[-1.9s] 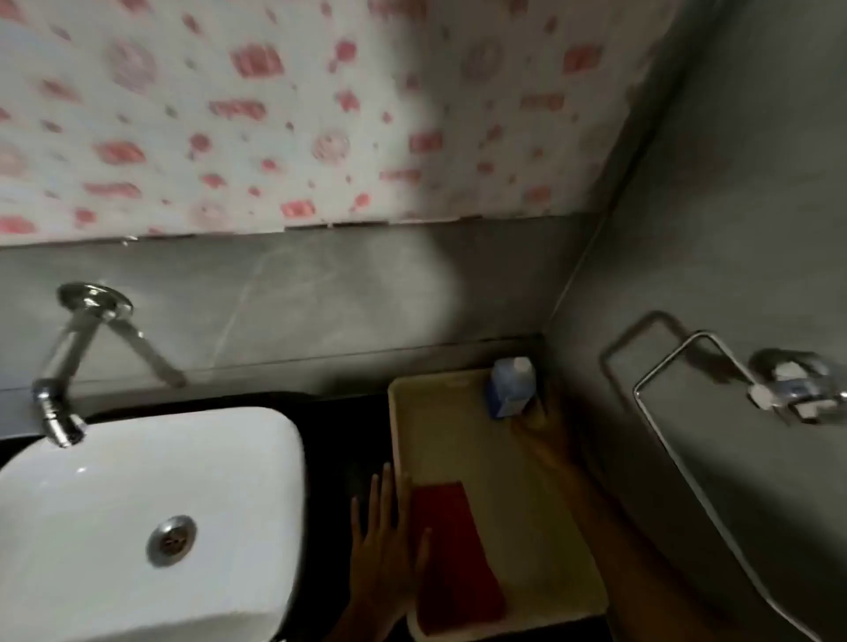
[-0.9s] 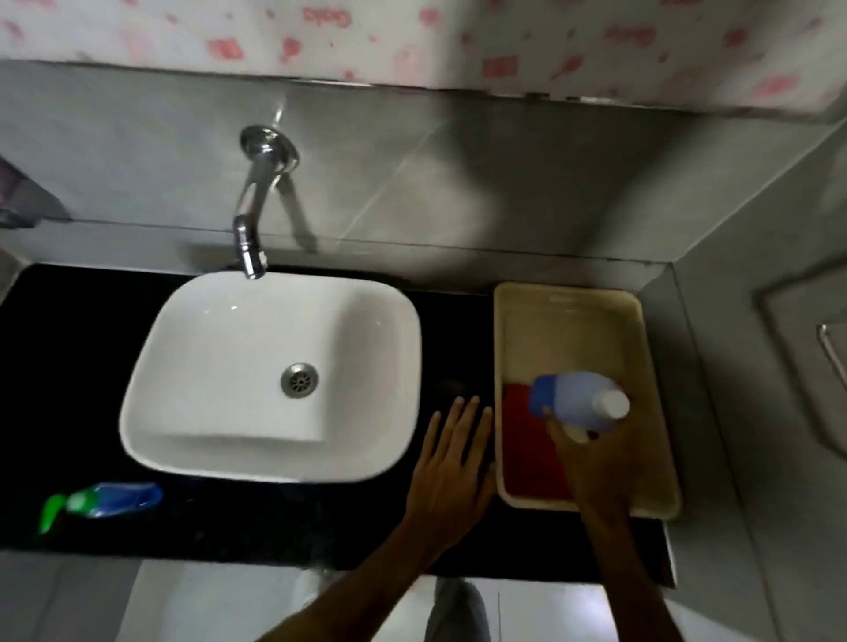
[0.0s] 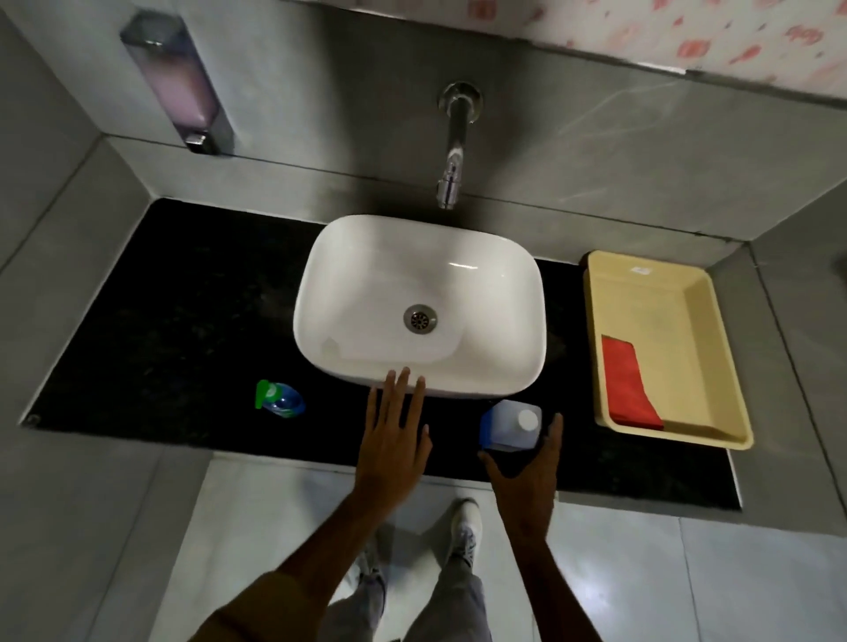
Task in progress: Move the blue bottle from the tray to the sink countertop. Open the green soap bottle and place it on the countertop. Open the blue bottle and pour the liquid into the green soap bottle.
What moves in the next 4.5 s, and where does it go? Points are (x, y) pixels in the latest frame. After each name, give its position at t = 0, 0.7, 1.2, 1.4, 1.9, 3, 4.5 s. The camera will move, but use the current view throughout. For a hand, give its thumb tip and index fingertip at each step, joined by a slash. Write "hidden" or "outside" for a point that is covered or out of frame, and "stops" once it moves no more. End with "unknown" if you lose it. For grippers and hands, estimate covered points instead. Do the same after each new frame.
Dettol soap bottle with green label: (283, 401) (282, 405) (372, 433) stops
green soap pump with tube: (267, 393) (271, 398) (372, 424) (367, 424) (366, 419) (259, 367) (315, 401)
left hand: (426, 426)/(418, 381) (265, 411)/(255, 377) (363, 436)/(369, 409) (378, 431)/(355, 416) (364, 439)/(356, 409) (274, 378)/(261, 363) (526, 460)/(516, 410)
right hand: (486, 456)/(558, 420) (271, 411)/(280, 387) (358, 442)/(368, 418) (360, 438)/(365, 416) (360, 443)/(365, 419) (356, 448)/(365, 417) (518, 424)/(532, 427)

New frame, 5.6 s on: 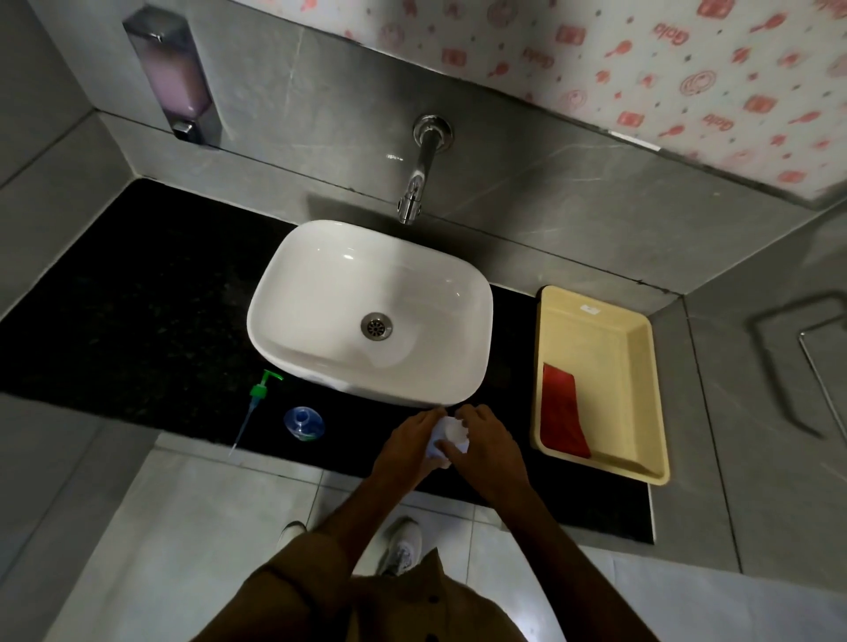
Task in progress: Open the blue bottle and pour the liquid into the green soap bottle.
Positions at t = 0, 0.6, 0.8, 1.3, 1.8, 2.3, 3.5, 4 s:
small white bottle cap: (458, 434) (454, 434) (473, 422) (473, 461) (469, 463) (469, 463) hidden hidden
Dettol soap bottle with green label: (304, 424) (304, 424) (304, 424) (304, 424) (304, 424) (302, 422) outside hidden
right hand: (437, 441)/(455, 417) (454, 439)/(450, 426) (471, 438)/(472, 417) (470, 468)/(478, 458) (434, 470)/(464, 419) (429, 470)/(453, 434) unknown

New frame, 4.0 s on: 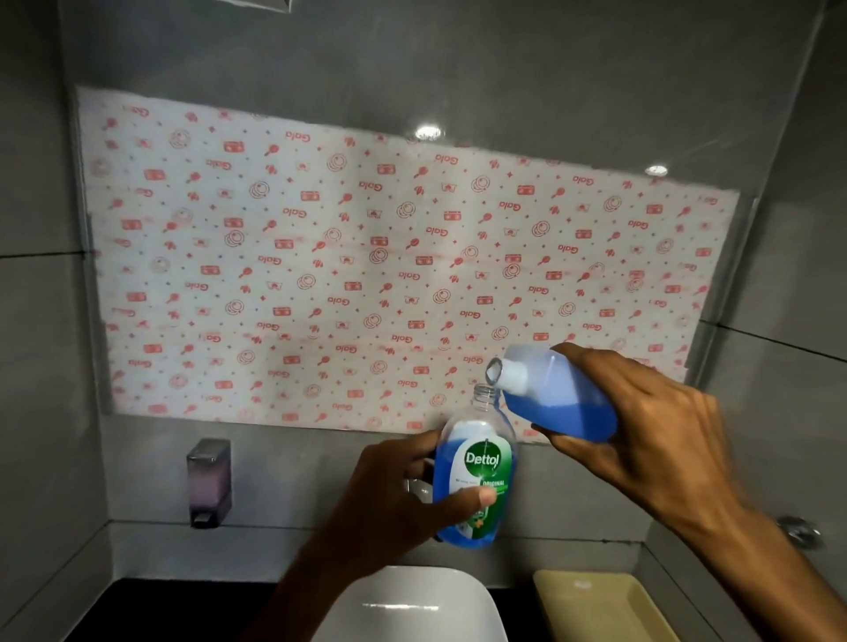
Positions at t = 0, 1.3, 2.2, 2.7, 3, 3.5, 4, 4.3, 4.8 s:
left hand: (491, 492)/(483, 439) (499, 492)/(488, 437) (499, 495)/(483, 448) (502, 497)/(487, 445) (507, 498)/(494, 440) (506, 498)/(493, 449) (508, 497)/(495, 439) (507, 492)/(495, 433) (511, 489)/(497, 430)
right hand: (553, 434)/(575, 354) (566, 430)/(585, 346) (573, 433)/(590, 349) stops

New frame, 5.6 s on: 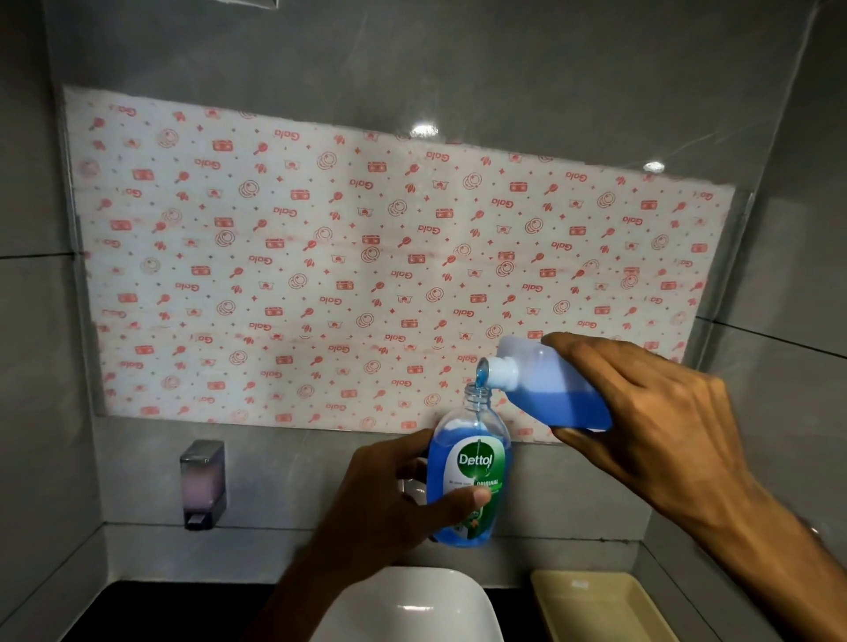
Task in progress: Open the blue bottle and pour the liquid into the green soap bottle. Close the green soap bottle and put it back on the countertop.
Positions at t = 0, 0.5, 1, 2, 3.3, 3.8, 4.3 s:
translucent bottle of blue liquid: (549, 383) (530, 439) outside outside stops
Dettol soap bottle with green label: (467, 471) (452, 489) outside outside outside outside outside
left hand: (485, 496)/(476, 437) (462, 516)/(450, 465) outside outside outside outside outside
right hand: (558, 428)/(571, 344) (511, 467)/(541, 399) outside outside outside outside outside

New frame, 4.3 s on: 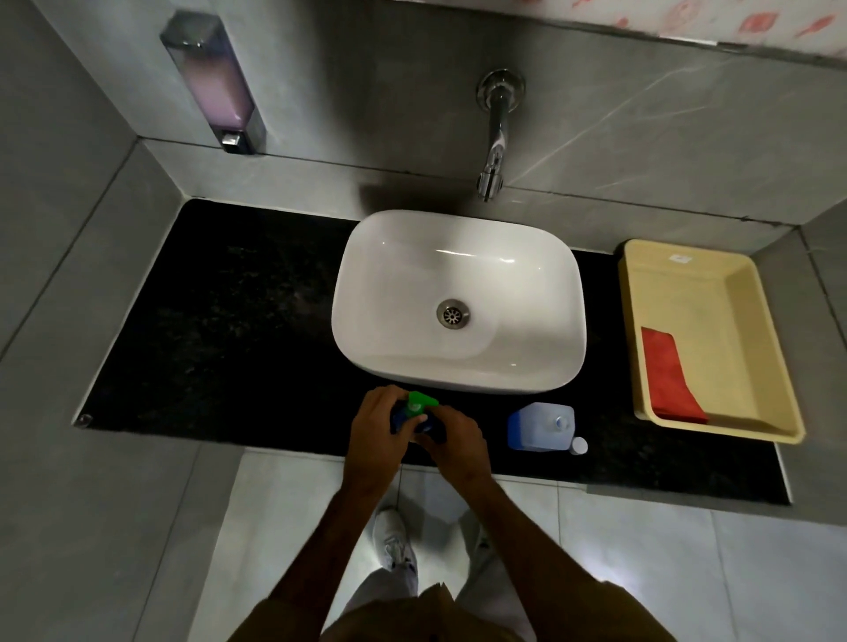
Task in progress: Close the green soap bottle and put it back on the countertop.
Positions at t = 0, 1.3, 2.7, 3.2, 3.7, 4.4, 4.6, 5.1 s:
Dettol soap bottle with green label: (417, 421) (420, 425) (418, 426) (415, 425) (411, 427) (397, 418) (353, 407) (322, 391)
green soap pump with tube: (418, 404) (414, 415) (415, 419) (408, 415) (405, 416) (390, 413) (339, 398) (307, 384)
left hand: (419, 416)/(408, 401) (412, 428)/(415, 405) (406, 431)/(418, 402) (421, 433)/(416, 403) (407, 428)/(398, 417) (377, 454)/(364, 401) (338, 432)/(326, 390) (300, 430)/(280, 382)
right hand: (411, 435)/(418, 412) (409, 432)/(419, 406) (411, 434)/(418, 411) (412, 434)/(417, 407) (409, 433)/(416, 405) (392, 431)/(398, 400) (343, 415)/(349, 389) (340, 408)/(344, 374)

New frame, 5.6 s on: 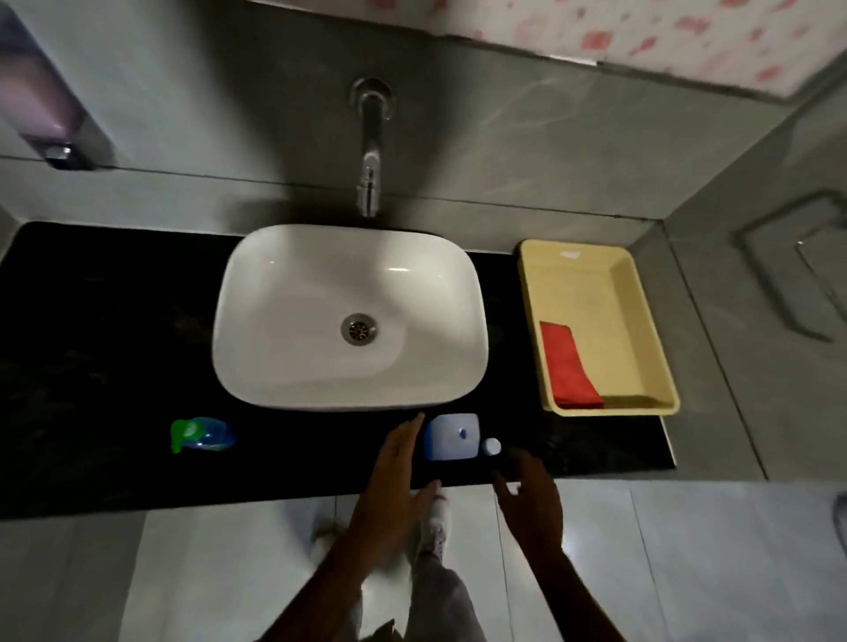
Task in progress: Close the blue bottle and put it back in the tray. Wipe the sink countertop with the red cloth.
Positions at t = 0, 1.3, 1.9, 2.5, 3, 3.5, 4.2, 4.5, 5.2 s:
translucent bottle of blue liquid: (451, 437) (452, 440) (454, 438) (454, 438) (450, 439) (515, 399) (621, 261) stops
small white bottle cap: (491, 446) (463, 434) (467, 432) (465, 434) (466, 434) (537, 385) (637, 247) stops
left hand: (439, 479)/(420, 420) (456, 458)/(437, 417) (447, 460)/(429, 437) (456, 464)/(435, 412) (457, 462)/(441, 417) (519, 423)/(499, 375) (560, 327)/(540, 303) (559, 330)/(536, 309) (542, 336)/(535, 308)
right hand: (497, 481)/(507, 460) (475, 448)/(461, 437) (448, 436)/(474, 428) (452, 444)/(460, 418) (453, 444)/(465, 428) (507, 437)/(528, 371) (607, 267)/(639, 248) (609, 268)/(635, 245) (551, 382)/(554, 348)

